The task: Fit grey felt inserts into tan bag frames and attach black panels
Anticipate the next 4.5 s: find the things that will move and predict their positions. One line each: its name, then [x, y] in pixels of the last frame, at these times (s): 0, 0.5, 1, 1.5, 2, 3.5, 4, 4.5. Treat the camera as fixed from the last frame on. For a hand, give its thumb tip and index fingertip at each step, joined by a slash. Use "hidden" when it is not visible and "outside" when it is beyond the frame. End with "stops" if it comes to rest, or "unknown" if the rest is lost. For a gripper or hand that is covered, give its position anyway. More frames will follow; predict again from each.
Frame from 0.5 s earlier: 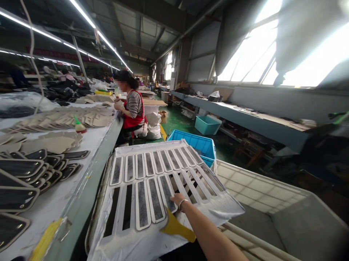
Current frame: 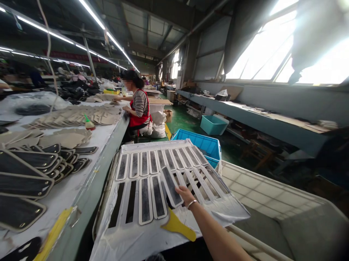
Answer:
black bag with tan frame: hidden outside outside outside outside [150, 254] outside outside
grey felt insert with black panel: [171, 193] [173, 200] outside outside outside outside outside outside

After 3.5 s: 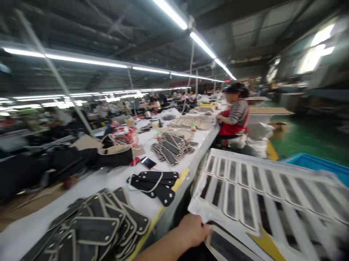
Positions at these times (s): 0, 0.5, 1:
black bag with tan frame: [226, 250] outside outside
grey felt insert with black panel: [229, 247] [236, 254] [243, 260]

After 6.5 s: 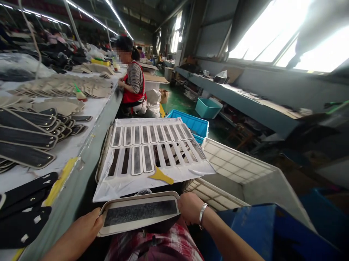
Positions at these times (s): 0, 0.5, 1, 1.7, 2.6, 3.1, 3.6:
black bag with tan frame: [140, 216] [141, 216] [142, 212] stops
left hand: [103, 215]/[103, 225] [104, 214]/[105, 221] [102, 216]/[100, 220] [104, 210]/[100, 223] [107, 209]/[101, 222] [109, 210]/[100, 223] [102, 207]/[99, 224]

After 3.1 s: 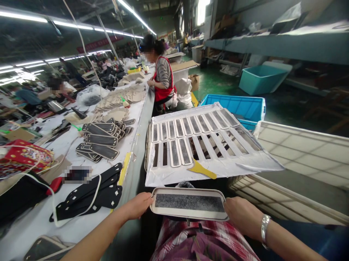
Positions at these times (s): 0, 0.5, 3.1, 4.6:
black bag with tan frame: [189, 206] [188, 205] [182, 199] [183, 200]

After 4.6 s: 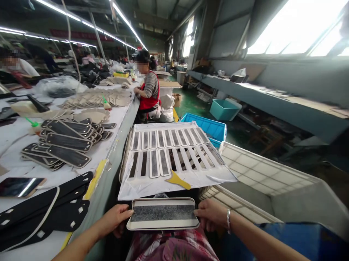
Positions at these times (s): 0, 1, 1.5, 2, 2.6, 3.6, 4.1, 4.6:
black bag with tan frame: [163, 210] [167, 220] [166, 220] [166, 218] [166, 216] [160, 218] [161, 215] [165, 213]
grey felt insert with black panel: [163, 213] [173, 223] [173, 222] [170, 218] [167, 217] [160, 215] [159, 214] [163, 213]
left hand: [136, 211]/[131, 216] [175, 214]/[184, 207] unknown
right hand: [193, 212]/[202, 217] [192, 206]/[188, 210] [189, 208]/[184, 207] [183, 207]/[177, 206] [172, 205]/[168, 208] [152, 204]/[150, 210] [140, 204]/[141, 210] [156, 201]/[150, 205]

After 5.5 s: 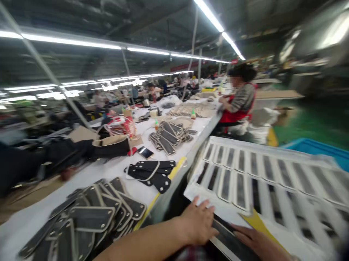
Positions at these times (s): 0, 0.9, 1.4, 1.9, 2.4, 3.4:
black bag with tan frame: [229, 245] outside outside outside [234, 260] [230, 255]
grey felt insert with black panel: [230, 242] [239, 253] [235, 250] [238, 250] [234, 248] [232, 244]
left hand: [218, 234]/[214, 217] outside outside [238, 260]/outside [229, 255]/[228, 250] [197, 225]/[198, 227]
right hand: [236, 234]/[226, 226] outside outside outside outside/[235, 258] [220, 253]/[212, 232]

